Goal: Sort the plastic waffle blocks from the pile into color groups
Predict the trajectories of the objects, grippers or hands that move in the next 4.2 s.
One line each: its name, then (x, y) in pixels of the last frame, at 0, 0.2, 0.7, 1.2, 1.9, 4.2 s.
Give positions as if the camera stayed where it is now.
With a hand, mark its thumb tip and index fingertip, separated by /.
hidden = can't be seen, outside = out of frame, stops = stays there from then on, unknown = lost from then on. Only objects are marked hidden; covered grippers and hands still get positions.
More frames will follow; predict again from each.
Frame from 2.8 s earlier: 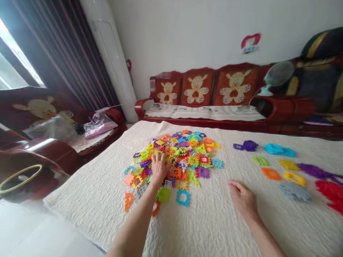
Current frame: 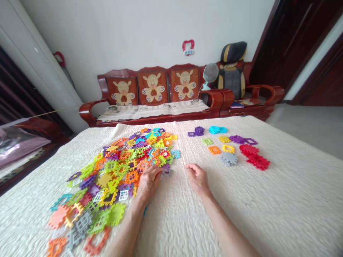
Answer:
gray block with white window: (82, 225) (82, 225) (82, 225) (82, 225) (82, 225) (182, 175)
left hand: (160, 171)/(165, 171) (158, 173)/(162, 173) (151, 175)/(156, 172) (148, 171)/(153, 167) (151, 167)/(154, 164) (183, 169)/(185, 169)

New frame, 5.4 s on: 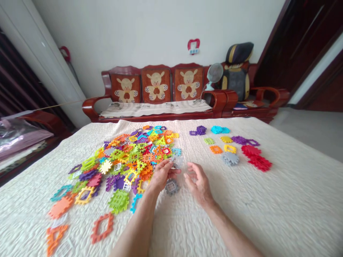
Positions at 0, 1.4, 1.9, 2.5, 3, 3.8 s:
gray lattice waffle block: (179, 163) (234, 175) (240, 174) (238, 171) stops
solid gray square block: (110, 151) (110, 151) (110, 151) (110, 151) (110, 151) (107, 144)
left hand: (176, 161)/(174, 162) (185, 183)/(186, 176) (183, 181)/(186, 176) (172, 176)/(178, 173) (151, 162)/(155, 158) (117, 148)/(116, 145)
right hand: (187, 174)/(187, 164) (233, 180)/(237, 176) (243, 177)/(243, 172) (185, 162)/(183, 158) (183, 165)/(181, 163) (182, 165)/(179, 164)

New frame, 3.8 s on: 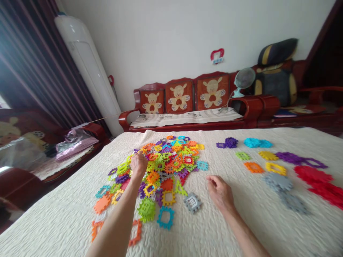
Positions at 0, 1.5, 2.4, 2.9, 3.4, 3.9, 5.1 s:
solid gray square block: (136, 152) (232, 185) (287, 201) (289, 198) (286, 199) stops
left hand: (143, 156)/(143, 153) (192, 176)/(192, 172) (193, 177)/(193, 173) (193, 177)/(194, 173) (197, 179)/(200, 174) unknown
right hand: (209, 180)/(205, 178) (240, 190)/(241, 189) (299, 202)/(303, 203) (285, 201)/(295, 203) (229, 176)/(228, 178) (219, 178)/(217, 177) (216, 177)/(215, 178)

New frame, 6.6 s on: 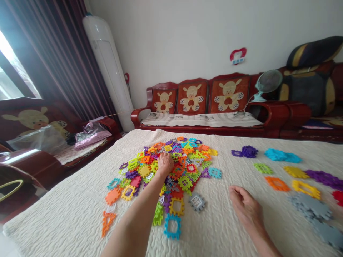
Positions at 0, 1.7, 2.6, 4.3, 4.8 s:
right hand: (232, 189)/(230, 190) (231, 189)/(229, 190) (231, 189)/(229, 190) (223, 187)/(220, 185) (225, 187)/(222, 184)

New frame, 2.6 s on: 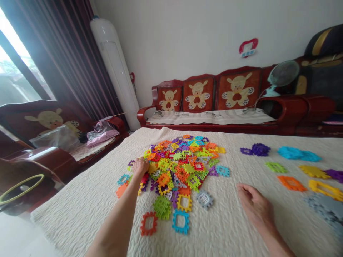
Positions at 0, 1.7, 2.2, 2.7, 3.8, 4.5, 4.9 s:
green block with round hole: hidden (223, 186) (223, 186) hidden (244, 195) (243, 189) (275, 162)
right hand: (240, 187)/(238, 188) (232, 185)/(228, 183) (233, 185)/(230, 182) (229, 183)/(225, 182) (249, 188)/(251, 186) (246, 194)/(246, 183) (275, 166)/(274, 157)

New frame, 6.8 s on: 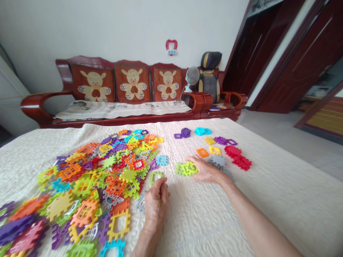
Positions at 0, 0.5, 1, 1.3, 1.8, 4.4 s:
green block with round hole: (190, 168) (189, 169) (180, 180) (182, 171) (180, 168) (178, 183)
green lattice waffle block: (182, 169) (183, 170) (177, 183) (177, 184) (177, 182) (179, 186)
left hand: (165, 184)/(167, 180) (164, 184)/(167, 180) (164, 185)/(167, 179) (166, 185)/(170, 181) (172, 192)/(176, 186) unknown
right hand: (197, 175)/(185, 161) (195, 177)/(182, 164) (186, 188)/(174, 171) (189, 175)/(180, 164) (187, 173)/(178, 163) (177, 185)/(173, 176)

